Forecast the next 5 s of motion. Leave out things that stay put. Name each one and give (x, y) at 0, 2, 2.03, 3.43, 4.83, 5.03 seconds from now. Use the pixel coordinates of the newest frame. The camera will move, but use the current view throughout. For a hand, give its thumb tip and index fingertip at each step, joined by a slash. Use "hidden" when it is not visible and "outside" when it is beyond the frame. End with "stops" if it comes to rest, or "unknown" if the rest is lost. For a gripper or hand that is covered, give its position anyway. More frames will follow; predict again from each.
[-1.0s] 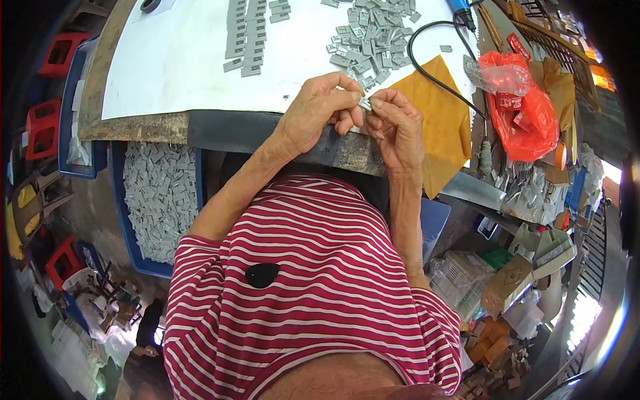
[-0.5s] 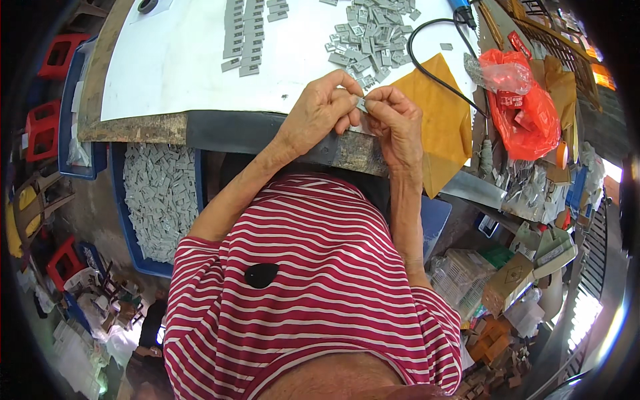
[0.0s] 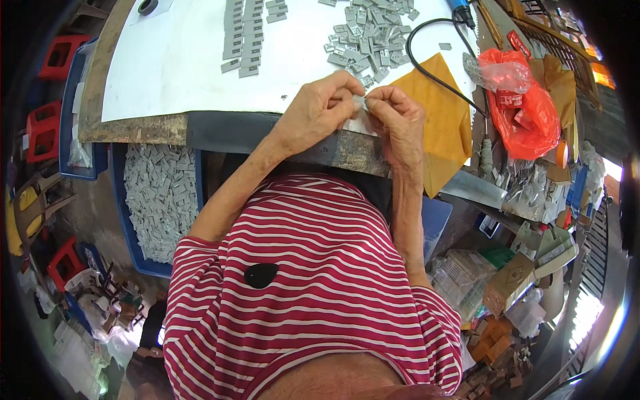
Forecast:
grey plastic piece: (359, 103) (354, 96) (354, 95) (289, 29) hidden hidden
left hand: (356, 101)/(360, 96) (345, 98)/(353, 86) (344, 97)/(353, 85) (283, 35)/(284, 26) (315, 30)/(310, 24) (324, 30)/(317, 23)
right hand: (370, 101)/(368, 99) (363, 92)/(359, 92) (363, 91)/(359, 91) (404, 128)/(400, 121) (424, 131)/(424, 127) (420, 132)/(420, 126)

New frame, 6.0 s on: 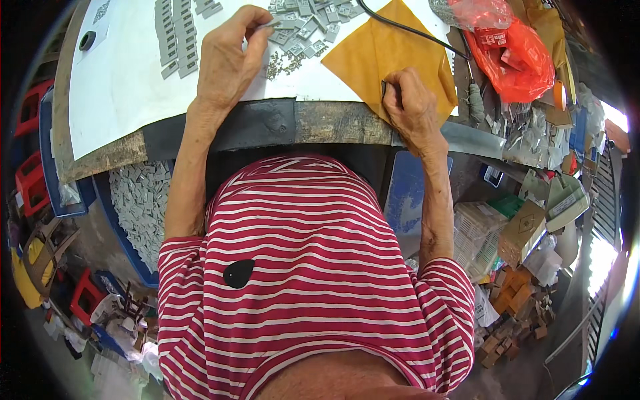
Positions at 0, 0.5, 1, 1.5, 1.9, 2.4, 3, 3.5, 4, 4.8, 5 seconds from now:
grey plastic piece: (266, 25) (264, 39) (262, 53) (261, 67) (261, 71) (248, 82) (248, 74) (252, 76) (296, 73) (303, 67) (309, 73)
small metal blade: hidden hidden hidden hidden hidden hidden hidden (408, 72) (382, 75) (323, 66) (322, 71)
left hand: (270, 30)/(270, 19) (270, 46)/(271, 35) (272, 77)/(266, 66) (262, 76)/(257, 65) (257, 78)/(256, 67) (249, 87)/(246, 76) (248, 79)/(245, 66) (251, 82)/(250, 67) (296, 79)/(302, 63) (296, 75)/(306, 61) (299, 76)/(309, 62)
right hand: (391, 85)/(393, 81) (396, 81)/(395, 77) (402, 77)/(406, 77) (399, 76)/(402, 76) (399, 81)/(401, 80) (395, 84)/(398, 82) (401, 78)/(401, 75) (413, 76)/(412, 69) (390, 74)/(388, 68) (331, 68)/(329, 60) (328, 69)/(327, 60)

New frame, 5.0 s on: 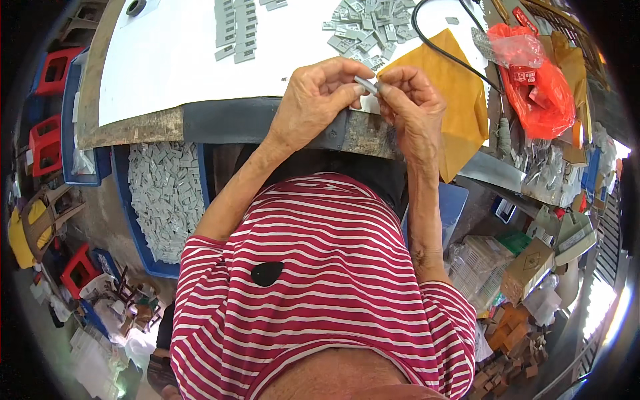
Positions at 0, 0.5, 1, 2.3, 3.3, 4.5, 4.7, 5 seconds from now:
grey plastic piece: (366, 85) (364, 84) (365, 89) (334, 64) (291, 27) hidden hidden hidden
left hand: (358, 86)/(367, 75) (356, 86)/(364, 74) (358, 91)/(367, 80) (336, 73)/(337, 56) (287, 33)/(286, 26) (316, 29)/(314, 23) stops
right hand: (384, 85)/(384, 76) (379, 88)/(382, 77) (376, 94)/(379, 85) (371, 69)/(364, 67) (420, 117)/(413, 111) (452, 126)/(450, 121) (447, 115)/(448, 111) (438, 110)/(439, 107)

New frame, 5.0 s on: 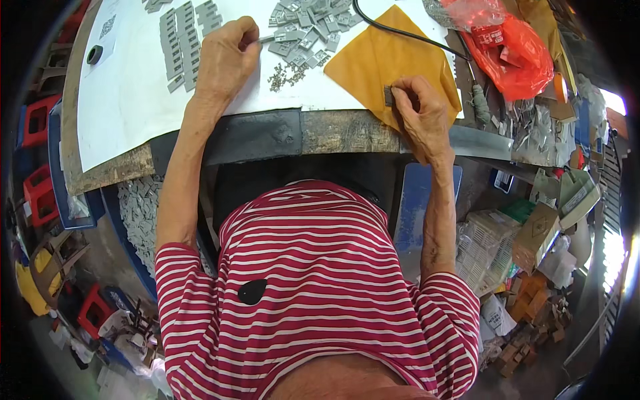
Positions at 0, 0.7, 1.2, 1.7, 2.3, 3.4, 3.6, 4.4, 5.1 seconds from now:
grey plastic piece: (266, 39) (286, 59) (289, 82) (292, 86) (306, 87) (303, 81) (312, 87) (315, 98) (307, 91)
small metal blade: hidden hidden hidden (412, 73) (410, 76) (330, 83) (330, 84) (326, 93) hidden
left hand: (258, 42)/(252, 37) (280, 71)/(285, 48) (284, 92)/(300, 65) (291, 100)/(299, 72) (305, 101)/(310, 74) (299, 79)/(302, 73) (309, 90)/(309, 83) (311, 99)/(317, 88) (307, 96)/(309, 80)
right hand: (400, 91)/(401, 88) (392, 88)/(397, 83) (398, 81)/(402, 81) (417, 69)/(415, 74) (419, 75)/(416, 73) (340, 85)/(336, 77) (341, 84)/(336, 76) (332, 95)/(333, 85) (326, 82)/(323, 80)

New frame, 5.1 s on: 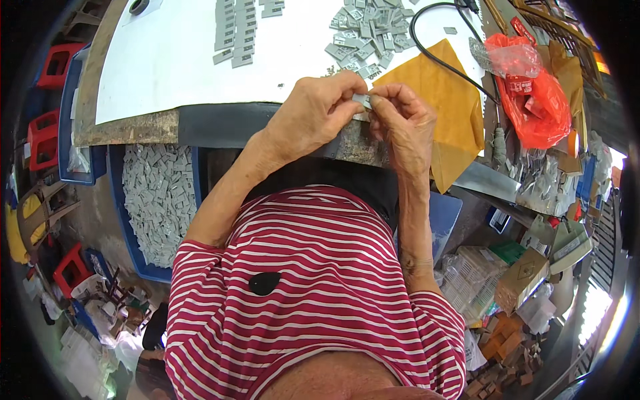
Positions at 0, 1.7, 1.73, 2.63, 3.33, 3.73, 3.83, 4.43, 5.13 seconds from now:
grey plastic piece: (362, 102) (277, 19) stops
grey plastic piece: hidden hidden hidden hidden (343, 42) (350, 35) (356, 37) (368, 85) (357, 90)
left hand: (355, 105)/(361, 91) (272, 23)/(272, 17) (273, 23)/(273, 16) (344, 45)/(347, 34) (345, 47)/(348, 37) (352, 43)/(352, 33) (355, 45)/(356, 36) (368, 89)/(371, 79) (355, 89)/(362, 76)
right hand: (375, 97)/(372, 95) (454, 135)/(450, 127) (456, 134)/(452, 127) (436, 125)/(436, 122) (429, 119)/(434, 118) (433, 115)/(437, 116) (437, 112)/(439, 116) (453, 108)/(448, 109) (449, 111)/(447, 109)

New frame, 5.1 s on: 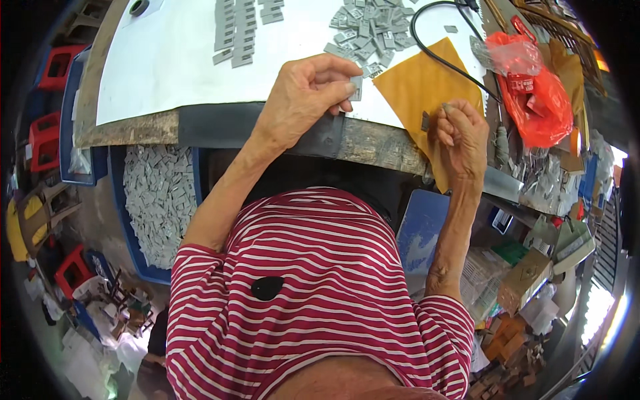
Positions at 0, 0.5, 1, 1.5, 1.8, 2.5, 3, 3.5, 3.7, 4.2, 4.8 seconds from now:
grey plastic piece: (356, 88) (356, 90) (357, 93) (356, 93) (360, 96) (314, 59) (286, 38) (281, 33) (277, 28) hidden hidden
small metal blade: (444, 106) (379, 98) (362, 97) hidden hidden hidden hidden hidden hidden hidden hidden
left hand: (353, 86)/(361, 74) (352, 84)/(351, 79) (350, 88)/(355, 79) (351, 88)/(355, 82) (351, 95)/(359, 84) (317, 64)/(315, 53) (280, 41)/(276, 32) (275, 37)/(273, 31) (270, 32)/(268, 25) (323, 47)/(324, 38) (323, 55)/(316, 48)
right hand: (449, 108)/(448, 106) (385, 99)/(387, 96) (367, 97)/(369, 94) (367, 95)/(366, 92) (372, 97)/(371, 93) (376, 81)/(367, 77) (388, 107)/(380, 101) (398, 120)/(392, 113) (399, 122)/(394, 115) (431, 130)/(428, 122) (433, 118)/(434, 115)

